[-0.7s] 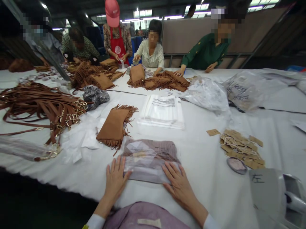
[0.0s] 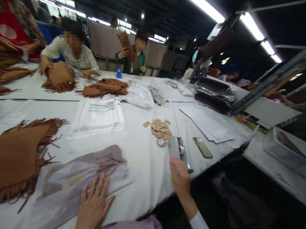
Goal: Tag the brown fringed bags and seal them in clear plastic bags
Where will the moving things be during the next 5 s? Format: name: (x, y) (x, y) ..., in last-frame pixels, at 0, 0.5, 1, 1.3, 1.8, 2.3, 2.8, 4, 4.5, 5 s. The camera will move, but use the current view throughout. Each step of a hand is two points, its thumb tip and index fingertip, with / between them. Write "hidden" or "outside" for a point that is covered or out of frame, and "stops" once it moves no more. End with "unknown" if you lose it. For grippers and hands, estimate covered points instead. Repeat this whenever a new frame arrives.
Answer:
fringed bag in clear plastic packaging: (81, 186) (80, 184) (82, 183) (88, 180) (87, 177) (86, 178) (85, 178) hidden hidden (91, 176)
piece of clear tape: hidden (186, 166) (190, 179) (184, 186) (116, 172) (108, 161) (106, 159) hidden hidden hidden
piece of clear tape: hidden hidden hidden hidden hidden hidden hidden (186, 164) (191, 176) (145, 167)
left hand: (110, 195)/(109, 178) (109, 195)/(109, 178) (108, 195)/(109, 179) (110, 193)/(110, 177) (114, 191)/(113, 174) stops
right hand: (172, 164)/(169, 159) (187, 163)/(186, 166) (189, 177)/(188, 180) (181, 185)/(181, 187) (116, 174)/(118, 179) (111, 165)/(114, 166) (105, 156)/(111, 158) (188, 162)/(188, 165) (189, 176)/(189, 180) (139, 164)/(142, 166)

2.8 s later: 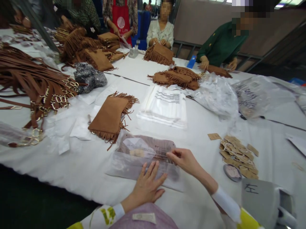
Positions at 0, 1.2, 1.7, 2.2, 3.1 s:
fringed bag in clear plastic packaging: (145, 160) hidden hidden (148, 160) (139, 164)
piece of clear tape: hidden outside outside (213, 200) (114, 156)
right hand: (167, 153)/(170, 157) outside outside (208, 193)/(206, 194) (112, 156)/(121, 161)

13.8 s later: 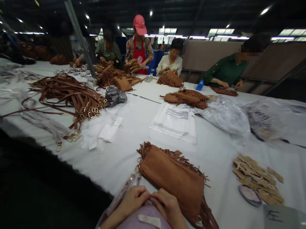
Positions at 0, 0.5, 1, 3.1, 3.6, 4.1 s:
brown fringed bag: (172, 180) (174, 178) (173, 174) (155, 152) hidden hidden
kraft paper hang tag with string: (171, 189) (159, 200) (159, 196) hidden hidden hidden
left hand: (150, 190)/(148, 201) (136, 171)/(136, 170) (140, 170)/(139, 168) unknown
right hand: (153, 197)/(151, 200) (149, 169)/(148, 173) (149, 167)/(148, 170) (141, 156)/(140, 161) unknown

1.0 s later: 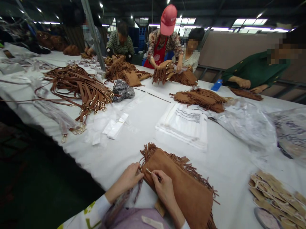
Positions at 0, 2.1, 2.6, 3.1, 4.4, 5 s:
brown fringed bag: (178, 184) (159, 156) hidden hidden (173, 176) (176, 178)
kraft paper hang tag with string: (160, 207) hidden hidden hidden hidden (134, 153)
right hand: (152, 173)/(150, 175) (144, 159)/(142, 163) unknown

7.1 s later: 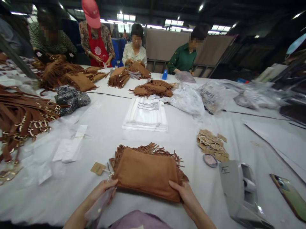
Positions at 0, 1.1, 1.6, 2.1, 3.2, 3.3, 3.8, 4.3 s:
brown fringed bag: (147, 172) (151, 150) (150, 166) (149, 182) (153, 169) (151, 167) (152, 170) (151, 171)
kraft paper hang tag with string: (98, 169) (94, 141) (94, 164) (94, 187) (133, 175) (136, 174) (135, 179) (133, 175)
left hand: (119, 179)/(114, 191) (116, 142)/(113, 136) unknown
right hand: (169, 182)/(167, 177) (182, 150)/(182, 141) unknown

